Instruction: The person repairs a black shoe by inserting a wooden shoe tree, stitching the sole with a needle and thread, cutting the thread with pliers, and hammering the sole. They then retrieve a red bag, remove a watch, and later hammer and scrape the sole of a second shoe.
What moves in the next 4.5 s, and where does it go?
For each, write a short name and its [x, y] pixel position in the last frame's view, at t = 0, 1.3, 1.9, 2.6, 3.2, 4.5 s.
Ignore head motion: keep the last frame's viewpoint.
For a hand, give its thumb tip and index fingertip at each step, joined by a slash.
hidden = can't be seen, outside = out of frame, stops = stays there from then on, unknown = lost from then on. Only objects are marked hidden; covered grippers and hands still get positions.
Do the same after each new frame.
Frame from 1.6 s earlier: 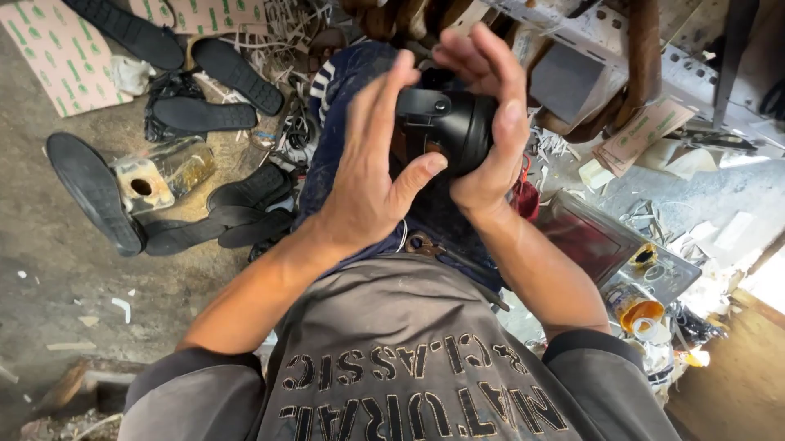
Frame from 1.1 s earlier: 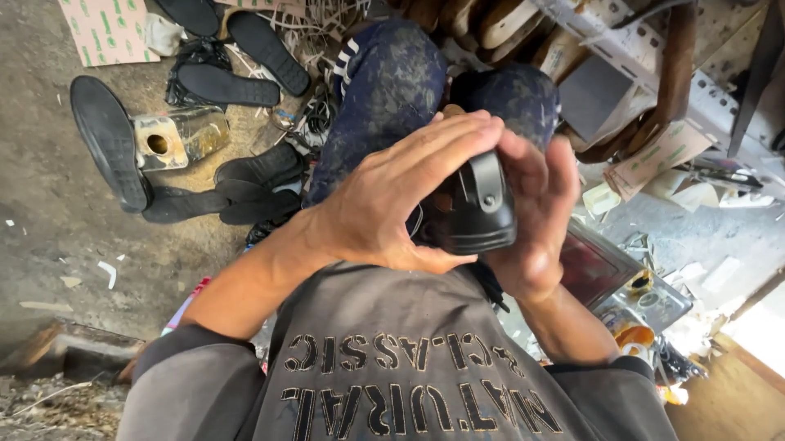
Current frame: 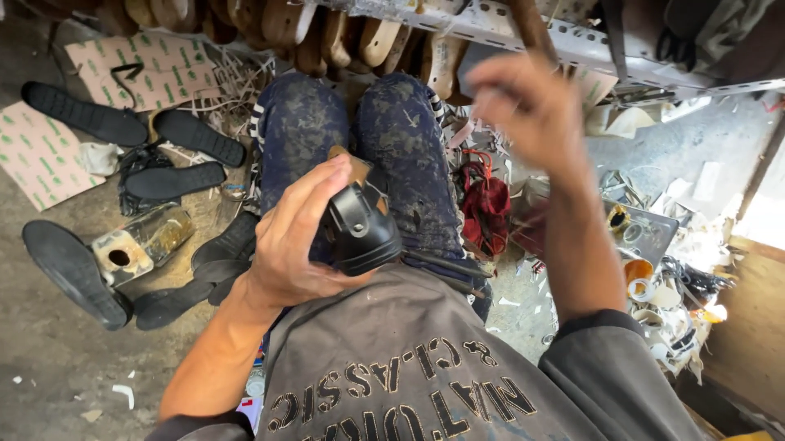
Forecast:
black leather shoe on wooden last: [357, 214] [363, 232] [335, 230] [316, 227] [306, 220] [345, 171]
black rubber sole: [372, 258] [380, 274] [350, 278] [332, 269] [326, 257] [367, 191]
thin yellowish stick: hidden [436, 290] [417, 274] [396, 253] [398, 142] [361, 217]
left hand: [391, 250]/[340, 176] [395, 241]/[332, 193] [367, 259]/[297, 204] [316, 264]/[268, 224] [283, 314]/[216, 247] [327, 229]/[361, 202]
right hand: [479, 92]/[472, 80] [487, 330]/[458, 297] [457, 281]/[427, 275] [429, 250]/[402, 252] [383, 226]/[382, 151] [373, 223]/[361, 217]

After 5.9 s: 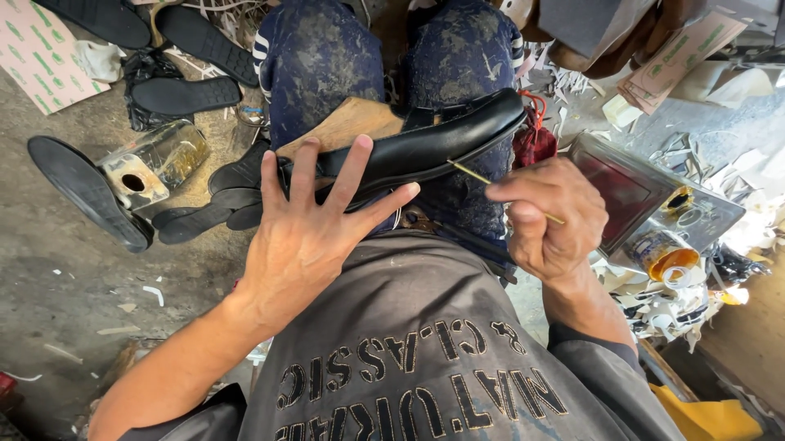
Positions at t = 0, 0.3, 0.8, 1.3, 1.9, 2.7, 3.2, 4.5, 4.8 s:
black leather shoe on wooden last: [392, 145] [395, 142] [397, 140] [400, 137] [447, 174] [404, 265] [427, 264] [438, 245] [434, 246]
black rubber sole: [411, 175] [413, 175] [418, 174] [419, 172] [452, 237] [420, 323] [444, 308] [457, 292] [446, 293]
thin yellowish stick: [503, 190] [556, 164] [570, 157] [578, 121] [578, 170] [534, 302] [506, 386] [531, 367] [551, 349]
left hand: [325, 195]/[416, 181] [313, 197]/[417, 182] [304, 202]/[416, 181] [316, 192]/[416, 182] [382, 155]/[378, 133] [453, 295]/[365, 273] [487, 288]/[411, 233] [497, 282]/[441, 209] [492, 274]/[418, 217]
right hand: [528, 205]/[500, 194] [587, 174]/[552, 165] [604, 167]/[564, 162] [616, 117]/[575, 118] [500, 261]/[544, 192] [500, 250]/[503, 214] [519, 429]/[495, 367] [542, 408]/[517, 351] [571, 385]/[534, 333]

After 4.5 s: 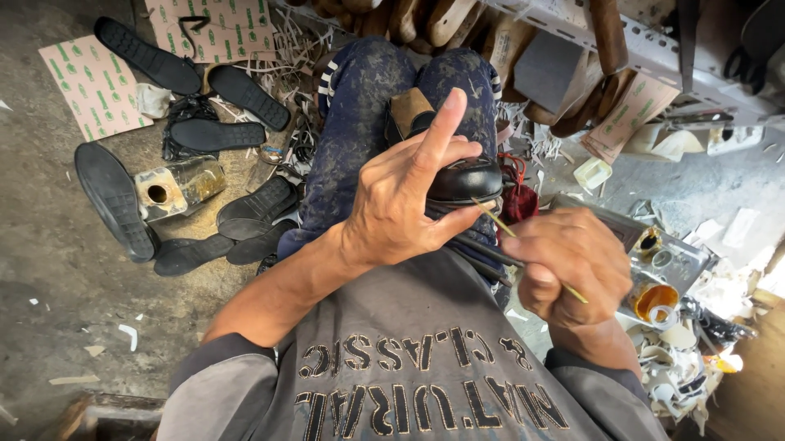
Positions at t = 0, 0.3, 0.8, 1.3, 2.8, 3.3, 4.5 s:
black leather shoe on wooden last: [449, 159] [447, 157] [423, 157] [404, 161] [401, 135] stops
black rubber sole: [464, 202] [455, 201] [436, 202] [430, 196] [413, 163] stops
thin yellowish stick: [527, 249] [542, 240] [493, 242] [474, 234] [466, 92] [418, 192] [480, 162]
left hand: [495, 202]/[454, 115] [491, 200]/[439, 108] [440, 208]/[373, 116] [399, 220]/[330, 137] [333, 183]/[378, 183] [342, 197]/[378, 183] [309, 177]/[380, 177]
right hand: [539, 273]/[515, 247] [561, 258]/[527, 238] [522, 257]/[481, 241] [500, 244]/[464, 235] [469, 163]/[450, 76] [428, 201]/[409, 191] [494, 163]/[472, 163]

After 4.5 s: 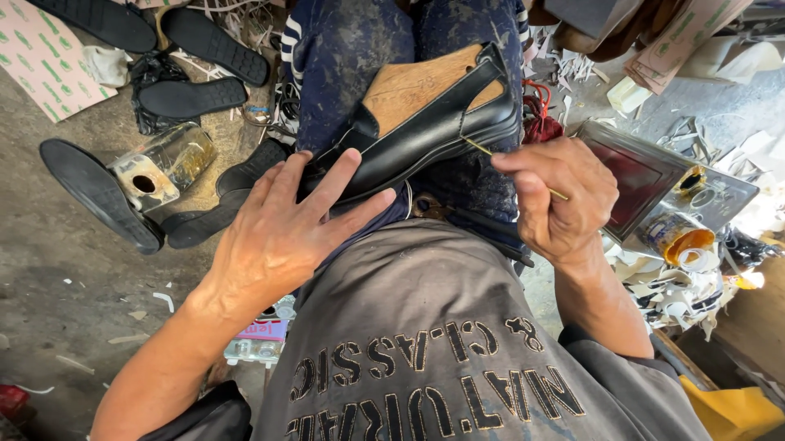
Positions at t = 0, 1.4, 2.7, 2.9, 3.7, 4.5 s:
black leather shoe on wooden last: [411, 126] [428, 126] [427, 126] [410, 132] [523, 122] [538, 226]
black rubber sole: [427, 159] [439, 165] [437, 159] [420, 162] [552, 188] [566, 257]
thin yellowish stick: [513, 168] [558, 171] [700, 75] hidden hidden hidden
black-handled metal pincers: [460, 220] [460, 220] [460, 220] [460, 220] [499, 226] [537, 261]
left hand: [303, 197]/[387, 191] [319, 190]/[394, 198] [327, 196]/[357, 174] [334, 196]/[323, 152] [526, 191]/[551, 22] [547, 280]/[578, 168]
right hand: [532, 176]/[500, 163] [579, 184]/[537, 172] [698, 37]/[681, 20] outside [519, 249]/[511, 232] [540, 315]/[514, 289]

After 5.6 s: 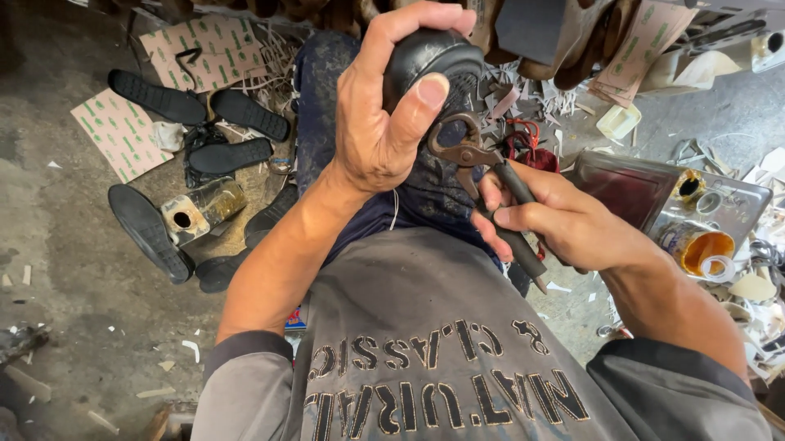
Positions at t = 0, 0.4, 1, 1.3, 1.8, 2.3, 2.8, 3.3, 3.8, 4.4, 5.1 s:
black leather shoe on wooden last: [421, 61] [432, 74] [453, 86] [437, 51] [423, 44] outside outside [311, 20] [305, 115] [305, 115] [336, 77]
black rubber sole: [456, 96] [472, 83] [489, 88] [467, 73] [455, 67] outside outside [365, 108] [339, 130] [267, 152] [223, 88]
black-handled metal pincers: [487, 181] [506, 181] [524, 188] [508, 169] [490, 167] outside outside hidden hidden [461, 205] [461, 205]
left hand: [435, 89]/[451, 27] [449, 92]/[462, 29] [475, 100]/[487, 37] [452, 81]/[474, 30] [438, 59]/[455, 0] outside outside [329, 37]/[321, 16] [352, 169]/[336, 132] [271, 163]/[265, 173] [374, 86]/[315, 30]
right hand: [497, 221]/[499, 213] [520, 219]/[488, 207] [526, 212]/[507, 221] [509, 204]/[520, 211] [494, 187]/[497, 195] [631, 9]/[640, 7] [649, 17]/[649, 22] [405, 201]/[433, 130] [413, 179]/[386, 145] [467, 106]/[461, 89] outside

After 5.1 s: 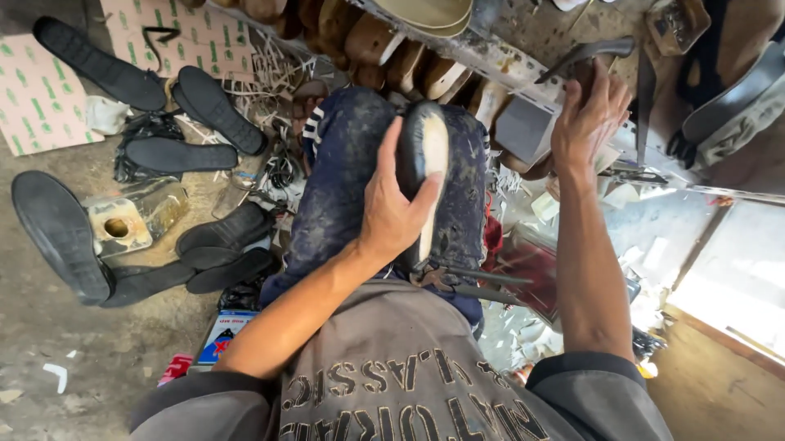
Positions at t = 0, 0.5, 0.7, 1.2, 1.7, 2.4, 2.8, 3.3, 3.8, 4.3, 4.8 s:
black leather shoe on wooden last: [422, 178] [423, 214] [440, 216] [443, 212] [444, 213] [437, 211] [442, 210] [446, 208] [490, 229] [477, 261] [466, 259]
rusty cobbler's hammer: [586, 55] [573, 219] [578, 237] [547, 239] [534, 248] [581, 233] [557, 218] [572, 203] [563, 199] [600, 323] [561, 290]
left hand: [436, 181]/[397, 120] [498, 236]/[471, 191] [511, 222]/[479, 195] [513, 227]/[479, 195] [512, 224]/[478, 197] [510, 219]/[479, 196] [508, 218]/[481, 196] [506, 219]/[484, 196] [513, 262]/[506, 222] [501, 285]/[494, 247] [485, 277]/[482, 245]
right hand: [576, 88]/[597, 65] [561, 232]/[549, 239] [570, 252]/[548, 263] [539, 246]/[543, 232] [541, 252]/[549, 242] [555, 239]/[552, 226] [554, 228]/[550, 217] [557, 212]/[551, 251] [552, 214]/[545, 243] [581, 321]/[581, 331] [554, 300]/[546, 280]

